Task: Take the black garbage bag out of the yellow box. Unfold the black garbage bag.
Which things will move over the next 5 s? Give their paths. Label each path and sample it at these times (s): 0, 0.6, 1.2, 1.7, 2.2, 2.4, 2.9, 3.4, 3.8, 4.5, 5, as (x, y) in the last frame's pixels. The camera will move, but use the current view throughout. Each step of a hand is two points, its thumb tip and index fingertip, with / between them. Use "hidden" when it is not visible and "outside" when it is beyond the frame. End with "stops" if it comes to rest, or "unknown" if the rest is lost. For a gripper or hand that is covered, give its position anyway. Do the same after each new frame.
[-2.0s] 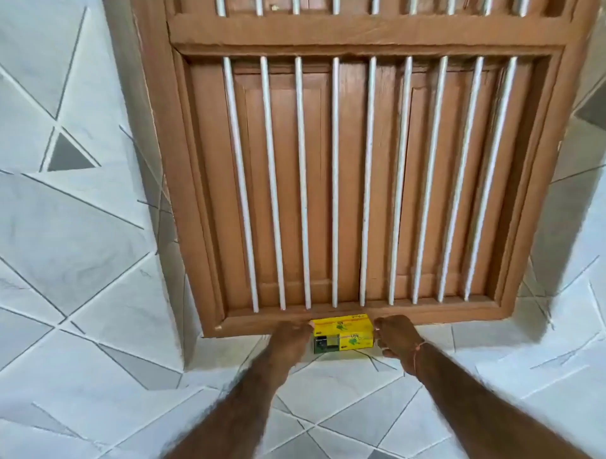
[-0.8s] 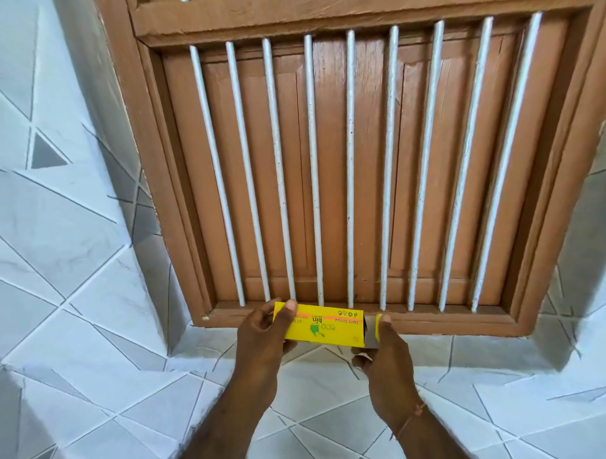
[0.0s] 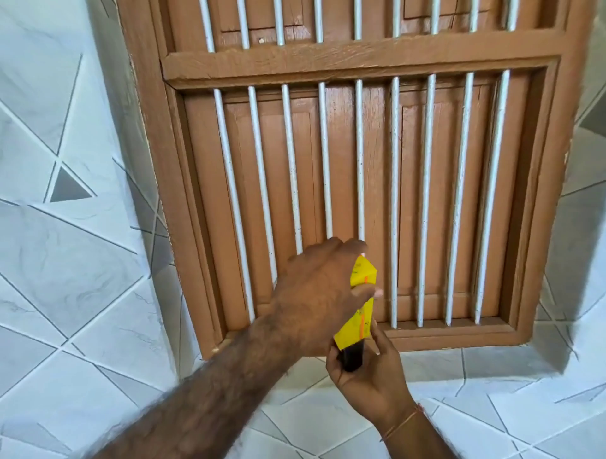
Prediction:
yellow cardboard box: (358, 303) (272, 350) (270, 364) stops
roll of black garbage bags: (351, 356) (381, 339) (351, 374) (321, 382) (334, 406) (348, 387) (355, 376) (356, 377) (361, 374) (364, 374) (372, 368)
black garbage bag: hidden hidden hidden hidden (284, 371) (274, 371) (260, 406) (309, 404) (298, 391) (285, 389) (317, 391)
left hand: (385, 282)/(371, 237) (254, 327)/(253, 338) (347, 340)/(349, 356) (304, 344)/(317, 350) (247, 325)/(254, 325) (208, 334)/(216, 333) (173, 348)/(175, 322) (314, 352)/(313, 361) (289, 350)/(287, 356) (269, 357)/(260, 363) (325, 358)/(318, 355)
right hand: (366, 319)/(340, 320) (394, 343)/(398, 336) (361, 369)/(364, 343) (331, 349)/(320, 350) (305, 399)/(302, 385) (327, 389)/(323, 375) (326, 371)/(325, 357) (338, 369)/(332, 365) (343, 379)/(342, 378) (334, 342)/(333, 348) (347, 335)/(336, 340)

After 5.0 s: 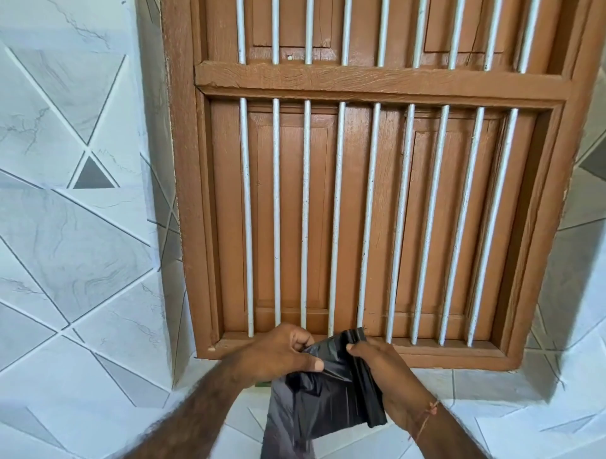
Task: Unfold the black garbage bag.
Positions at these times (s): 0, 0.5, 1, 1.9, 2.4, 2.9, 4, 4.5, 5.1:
yellow cardboard box: (279, 362) (279, 362) (279, 362) (279, 362) (279, 362) (306, 367) (329, 362) (324, 353) (328, 353)
roll of black garbage bags: (367, 379) (368, 389) (374, 393) (365, 365) (403, 367) (377, 380) (350, 346) (334, 335) (332, 347)
black garbage bag: (312, 397) (307, 393) (298, 395) (331, 423) (310, 419) (267, 445) (296, 439) (305, 434) (303, 430)
left hand: (323, 365)/(316, 362) (305, 360)/(305, 361) (292, 363)/(290, 365) (340, 360)/(333, 380) (289, 358)/(288, 380) (309, 378)/(322, 355) (338, 384)/(330, 329) (340, 378)/(330, 325) (342, 376)/(338, 333)
right hand: (345, 344)/(335, 348) (349, 334)/(338, 347) (358, 340)/(348, 358) (342, 345)/(342, 356) (402, 326)/(401, 339) (383, 361)/(375, 350) (348, 347)/(351, 332) (348, 345)/(338, 333) (334, 369)/(343, 344)

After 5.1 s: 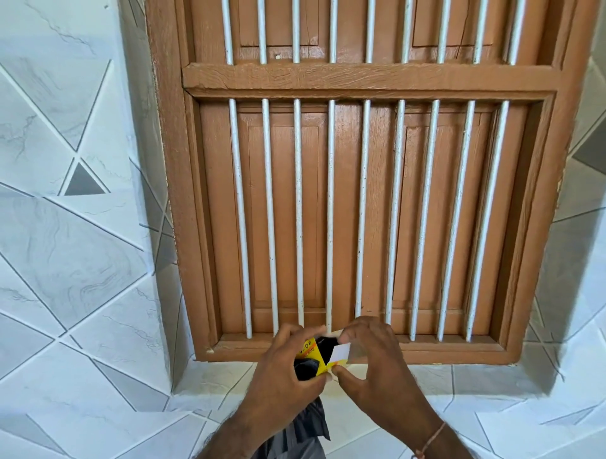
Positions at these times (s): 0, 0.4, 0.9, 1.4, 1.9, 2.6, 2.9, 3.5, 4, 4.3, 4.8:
yellow cardboard box: (320, 353) (322, 346) (326, 345) (329, 347) (334, 365) (328, 370) stops
black garbage bag: (298, 431) (294, 425) (298, 434) (298, 438) (287, 438) (291, 416) (290, 390) outside outside outside hidden
left hand: (337, 375)/(332, 333) (336, 369)/(326, 338) (342, 368)/(326, 323) (341, 361)/(331, 314) (306, 372)/(310, 375) (283, 332)/(289, 347) (266, 303)/(280, 302) (167, 313)/(165, 306) outside outside unknown
right hand: (329, 368)/(338, 343) (332, 360)/(358, 312) (333, 352)/(337, 343) (327, 352)/(326, 346) (365, 356)/(364, 360) (303, 409)/(325, 366) outside/(252, 428) outside outside unknown

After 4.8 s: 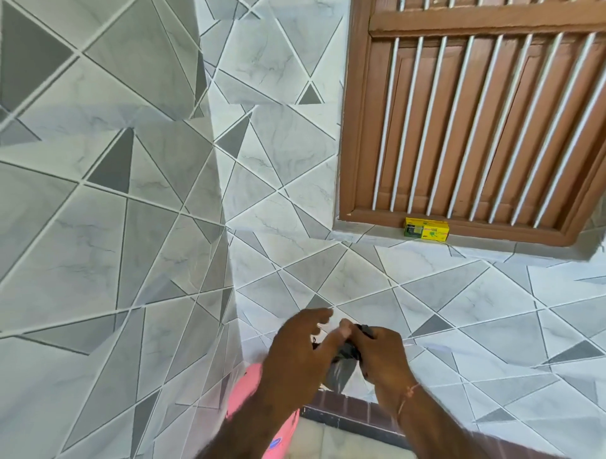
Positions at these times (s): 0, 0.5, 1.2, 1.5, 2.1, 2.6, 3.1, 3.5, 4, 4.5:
black garbage bag: (344, 358) (331, 365) (331, 364) (336, 352) (344, 338) (332, 370) (324, 361) (332, 348) (337, 345) (348, 351)
left hand: (342, 328)/(341, 314) (321, 334)/(309, 337) (330, 310)/(318, 309) (328, 310)/(314, 307) (289, 292)/(273, 287) (306, 314)/(282, 295) (272, 312)/(270, 312) (261, 330)/(269, 325) (269, 335)/(274, 320) (280, 341)/(281, 327)
right hand: (342, 321)/(347, 345) (348, 315)/(356, 342) (320, 330)/(323, 319) (337, 311)/(339, 319) (400, 328)/(388, 322) (357, 312)/(344, 296) (356, 349)/(355, 343) (395, 336)/(385, 321) (403, 341)/(401, 325) (423, 326)/(419, 321)

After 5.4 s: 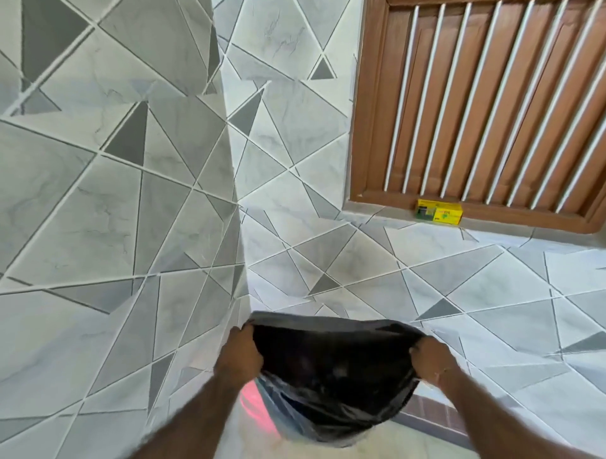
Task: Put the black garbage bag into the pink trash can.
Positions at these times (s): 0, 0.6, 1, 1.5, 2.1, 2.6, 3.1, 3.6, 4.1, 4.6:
black garbage bag: (333, 374) (351, 361) (358, 370) (338, 373) (275, 288) (260, 335) (252, 324) (251, 331) (258, 318) (263, 313)
left hand: (254, 349)/(252, 330) (283, 333)/(291, 318) (288, 343)/(274, 324) (253, 359)/(245, 354) (196, 290)/(192, 269) (189, 353)/(189, 334) (190, 331)/(184, 315) (204, 328)/(192, 311) (195, 337)/(191, 314) (206, 338)/(205, 321)
right hand: (413, 350)/(415, 354) (421, 367)/(412, 360) (423, 359)/(423, 360) (401, 338)/(396, 336) (347, 274)/(346, 247) (320, 315)/(320, 303) (290, 288)/(298, 293) (289, 303)/(290, 287) (305, 297)/(304, 298) (309, 297)/(308, 289)

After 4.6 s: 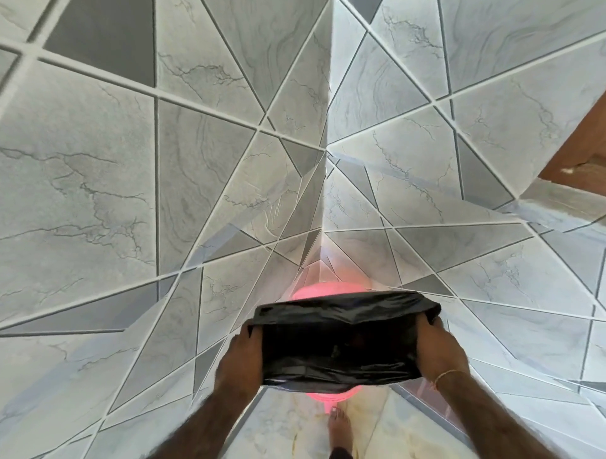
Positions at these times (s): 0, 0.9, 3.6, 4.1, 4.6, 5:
black garbage bag: (341, 341) (337, 327) (329, 351) (329, 350) (330, 353) (331, 355)
left hand: (257, 358)/(259, 327) (309, 324)/(317, 320) (303, 322)/(297, 327) (300, 326)/(300, 338) (293, 344)/(297, 339) (290, 349)/(296, 344)
right hand: (417, 337)/(417, 316) (360, 338)/(359, 324) unknown

